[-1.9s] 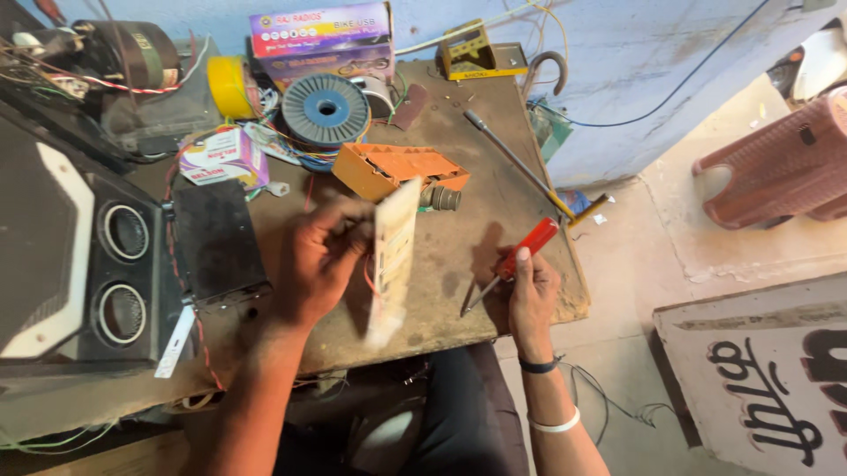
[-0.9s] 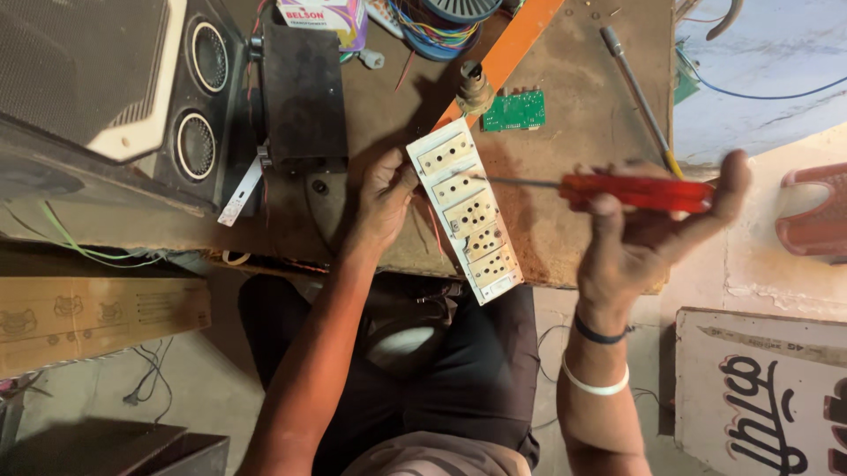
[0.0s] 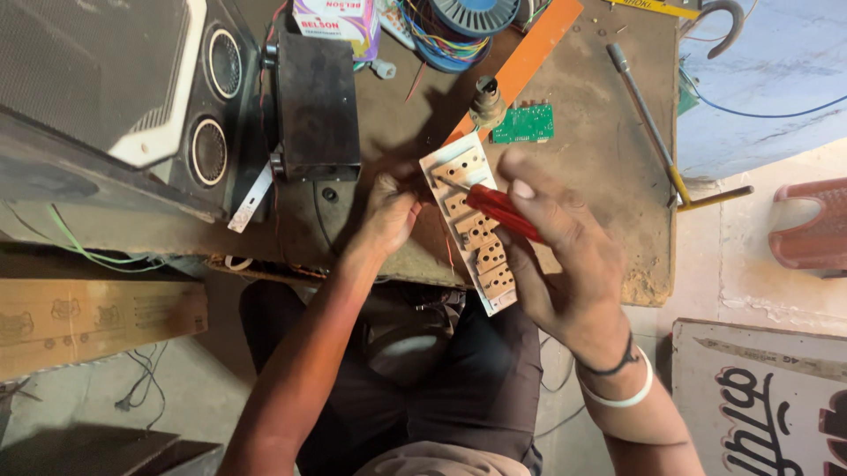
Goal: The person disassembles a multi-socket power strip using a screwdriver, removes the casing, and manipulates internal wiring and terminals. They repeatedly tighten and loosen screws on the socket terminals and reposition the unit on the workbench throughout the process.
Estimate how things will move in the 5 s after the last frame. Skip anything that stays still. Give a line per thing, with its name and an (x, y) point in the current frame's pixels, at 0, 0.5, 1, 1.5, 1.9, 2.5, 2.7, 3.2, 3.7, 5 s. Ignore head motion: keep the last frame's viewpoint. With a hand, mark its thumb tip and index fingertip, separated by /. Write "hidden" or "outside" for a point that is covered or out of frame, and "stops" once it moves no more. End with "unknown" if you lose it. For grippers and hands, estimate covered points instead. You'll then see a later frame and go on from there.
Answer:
white multi-socket panel: (474, 225) (472, 229) (462, 250) (453, 180) (463, 307) (456, 190) (469, 309) (487, 249) (486, 246) (483, 272)
red-handled screwdriver: (492, 205) (482, 208) (479, 226) (444, 211) (421, 201) (392, 189) (411, 180) (488, 204) (494, 215) (431, 251)
orange power strip casing: (521, 63) (521, 63) (526, 102) (547, 130) stops
left hand: (441, 170)/(442, 147) (440, 171)/(447, 146) (434, 188)/(453, 157) (415, 184)/(409, 154) (419, 144)/(397, 121) (414, 147)/(386, 121) (432, 146)/(404, 115) (490, 194)/(469, 156) (484, 194)/(463, 169) (430, 207)/(432, 192)
right hand: (499, 221)/(525, 176) (468, 225)/(485, 176) (471, 241)/(480, 197) (443, 239)/(414, 181) (423, 206)/(416, 163) (411, 220)/(384, 192) (424, 207)/(393, 179) (464, 218)/(495, 178) (475, 217)/(507, 197) (404, 282)/(435, 270)

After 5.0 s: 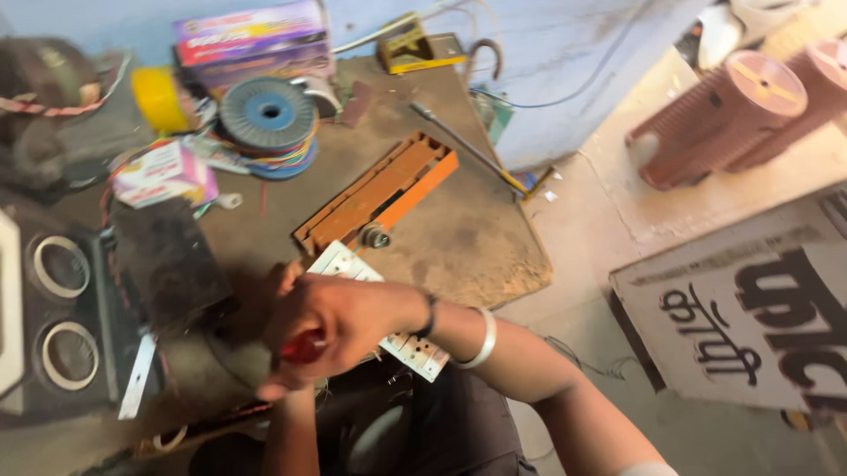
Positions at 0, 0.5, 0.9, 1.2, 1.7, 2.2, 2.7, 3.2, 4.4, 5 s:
white multi-socket panel: (390, 331) (358, 284) (375, 313) (380, 298) (354, 270) (358, 307) (382, 308) (403, 301) (392, 237) (393, 239)
red-handled screwdriver: (303, 346) (280, 337) (306, 344) (293, 333) (313, 336) (400, 279) (428, 275) (481, 244) (439, 260) (430, 278)
left hand: (313, 299)/(314, 283) (207, 329)/(257, 331) (274, 299)/(300, 302) (326, 274)/(317, 276) (311, 266)/(314, 260) (355, 267)/(332, 266) (360, 272)/(338, 254) (397, 269)/(371, 257) (356, 277)/(330, 272) (350, 282)/(335, 264)
right hand: (286, 388)/(316, 361) (250, 382)/(297, 346) (251, 347)/(299, 345) (273, 355)/(300, 332) (274, 350)/(316, 335) (377, 262)/(396, 280) (440, 256)/(433, 269) (507, 218)/(494, 231) (443, 267)/(446, 251) (433, 289)/(438, 267)

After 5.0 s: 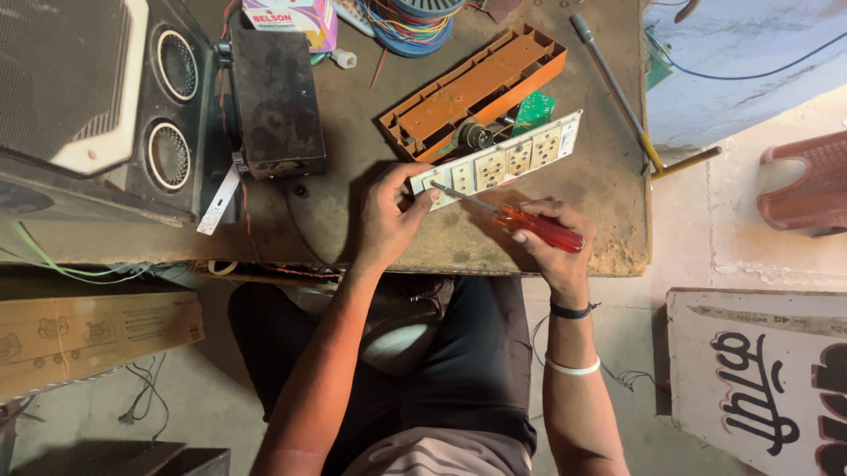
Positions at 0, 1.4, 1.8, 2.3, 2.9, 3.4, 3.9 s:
white multi-socket panel: (498, 164) (479, 157) (479, 158) (480, 158) (479, 160) (467, 167) (448, 165)
red-handled screwdriver: (516, 219) (505, 235) (502, 248) (491, 258) (479, 267) (455, 279) (469, 262)
left hand: (437, 191)/(429, 168) (438, 194)/(418, 192) (441, 194)/(419, 194) (441, 196)/(419, 192) (439, 195)/(418, 192) (427, 201)/(404, 200) (415, 197)/(389, 195)
right hand: (515, 231)/(528, 211) (505, 243)/(544, 228) (516, 263)/(536, 255) (499, 285)/(503, 272) (482, 290)/(481, 282) (479, 291)/(470, 281) (474, 290)/(469, 268)

